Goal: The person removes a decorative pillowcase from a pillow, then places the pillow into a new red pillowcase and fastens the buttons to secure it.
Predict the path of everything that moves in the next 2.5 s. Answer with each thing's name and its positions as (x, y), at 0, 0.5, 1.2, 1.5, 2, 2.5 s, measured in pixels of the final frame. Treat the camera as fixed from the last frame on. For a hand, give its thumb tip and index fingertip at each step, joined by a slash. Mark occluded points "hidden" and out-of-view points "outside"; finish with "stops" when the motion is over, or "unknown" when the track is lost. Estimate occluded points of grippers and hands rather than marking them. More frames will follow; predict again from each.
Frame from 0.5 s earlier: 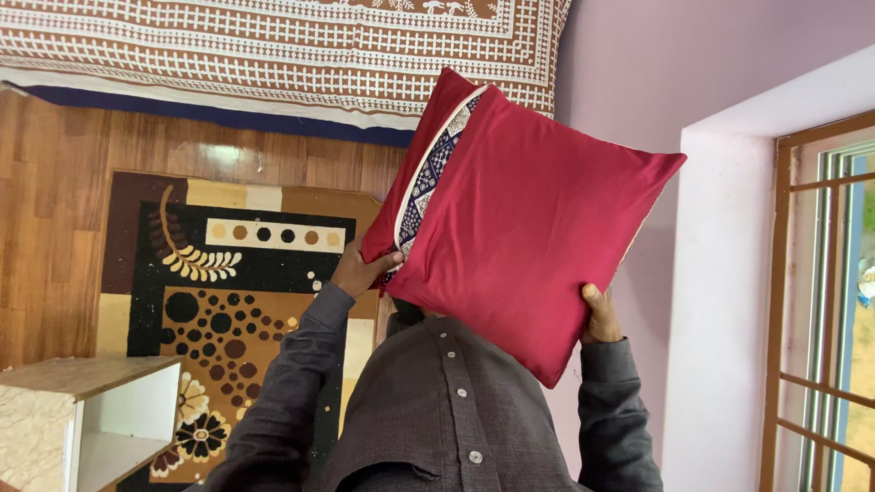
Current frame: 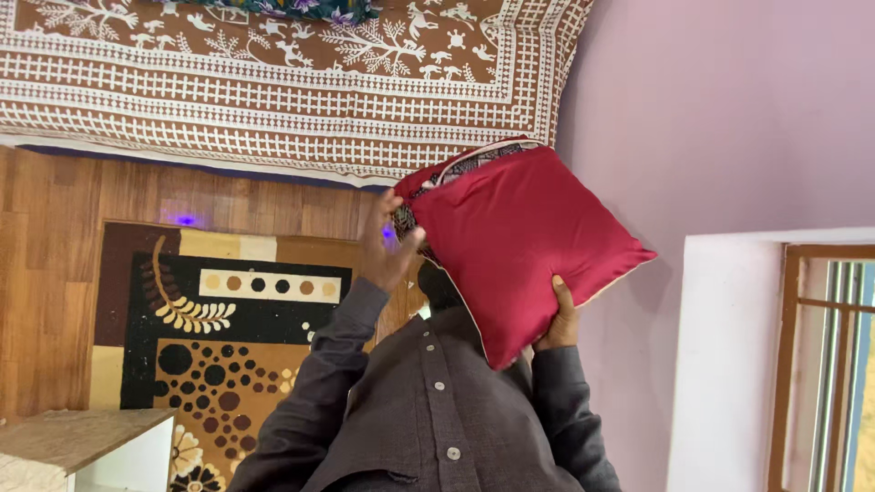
pillow in red pillowcase: (517, 243) (476, 199) (432, 215) (437, 217) (421, 230) (424, 222)
left hand: (413, 227)/(388, 189) (408, 307)/(449, 252) (393, 218)/(380, 190) (389, 211)/(366, 180) (366, 211)/(363, 200) (348, 198)/(344, 194)
right hand: (554, 277)/(552, 258) (483, 233)/(512, 232) (441, 261)/(461, 235) (469, 246)/(504, 228) (475, 232)/(473, 233) (478, 268)/(512, 236)

